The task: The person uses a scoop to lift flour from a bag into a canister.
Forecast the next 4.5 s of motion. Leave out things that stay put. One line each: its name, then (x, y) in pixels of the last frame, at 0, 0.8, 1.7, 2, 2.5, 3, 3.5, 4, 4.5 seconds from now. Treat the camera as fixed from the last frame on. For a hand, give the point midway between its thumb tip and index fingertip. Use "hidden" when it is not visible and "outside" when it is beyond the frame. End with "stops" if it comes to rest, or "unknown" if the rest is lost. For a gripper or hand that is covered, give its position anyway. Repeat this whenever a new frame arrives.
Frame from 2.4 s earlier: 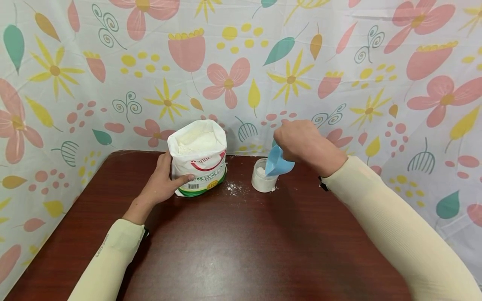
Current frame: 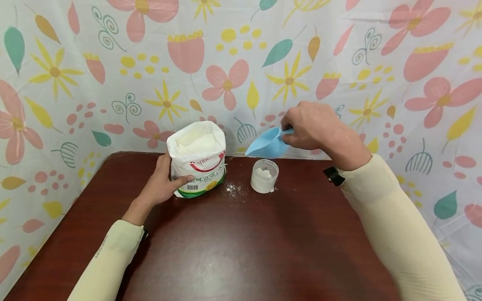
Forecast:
light blue plastic scoop: (269, 145) (254, 137) (237, 139) (235, 140) (233, 143) (232, 144) (230, 144) stops
right hand: (302, 135) (285, 130) (266, 131) (260, 132) (259, 139) (258, 140) (256, 139) (253, 138) (251, 136)

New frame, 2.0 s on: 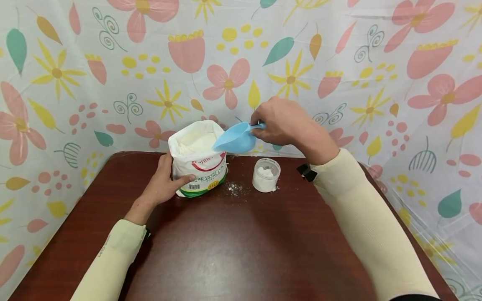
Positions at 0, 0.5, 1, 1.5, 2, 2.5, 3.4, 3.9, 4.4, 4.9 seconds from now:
light blue plastic scoop: (236, 140) (234, 143) (233, 143) (231, 143) (229, 144) (228, 145) (225, 145) (222, 145) stops
right hand: (262, 131) (260, 139) (259, 140) (258, 139) (255, 137) (252, 136) (249, 135) (246, 134) (243, 134) (242, 135)

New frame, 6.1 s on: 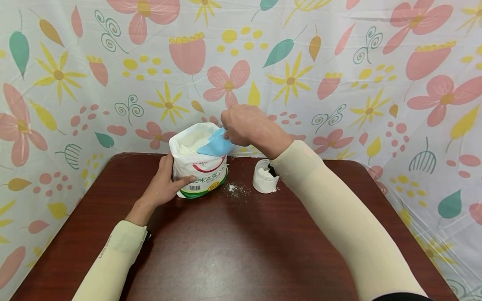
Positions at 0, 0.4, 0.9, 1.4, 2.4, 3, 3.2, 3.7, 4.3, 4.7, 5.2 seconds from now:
light blue plastic scoop: (216, 145) (214, 145) (213, 144) (211, 143) (208, 143) stops
right hand: (237, 135) (235, 135) (234, 135) (225, 131) (222, 131) (223, 133) (221, 132) (222, 133) (226, 142) (227, 141) (232, 140)

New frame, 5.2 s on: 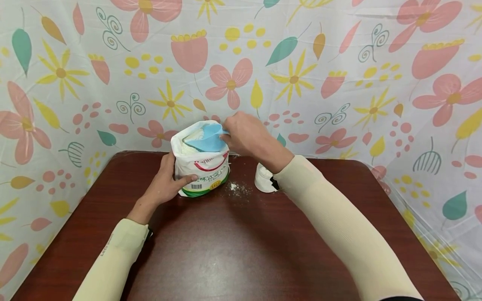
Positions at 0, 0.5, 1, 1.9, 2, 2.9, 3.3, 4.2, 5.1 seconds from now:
light blue plastic scoop: (209, 140) (212, 139) (216, 139) (226, 140) (227, 140) (245, 148) (255, 154) (276, 163) (288, 172)
right hand: (234, 140) (239, 139) (246, 138) (256, 141) (258, 142) (276, 156) (286, 163) (305, 173) (314, 179)

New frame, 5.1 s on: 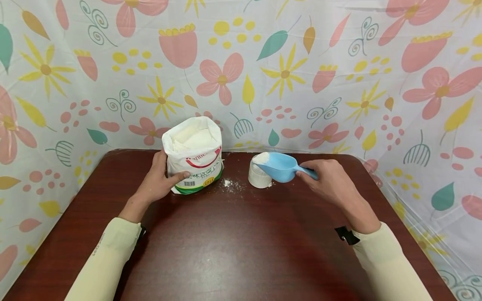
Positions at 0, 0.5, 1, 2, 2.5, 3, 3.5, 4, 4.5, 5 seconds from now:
right hand: (306, 174) (310, 175) (313, 174) (313, 169) (312, 164) (307, 161) (304, 155) (296, 153) (300, 149) (294, 146)

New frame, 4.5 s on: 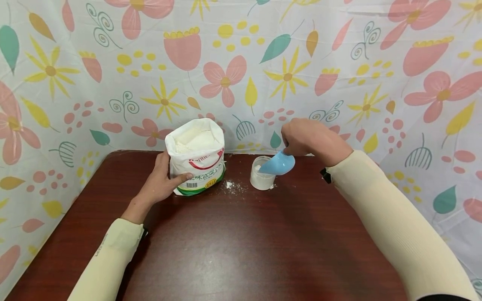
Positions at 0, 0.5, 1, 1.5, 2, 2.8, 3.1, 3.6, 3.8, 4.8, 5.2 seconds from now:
right hand: (303, 151) (297, 148) (296, 147) (295, 148) (297, 149) (296, 148) (297, 149) (296, 149) (298, 150) (312, 162) (313, 166)

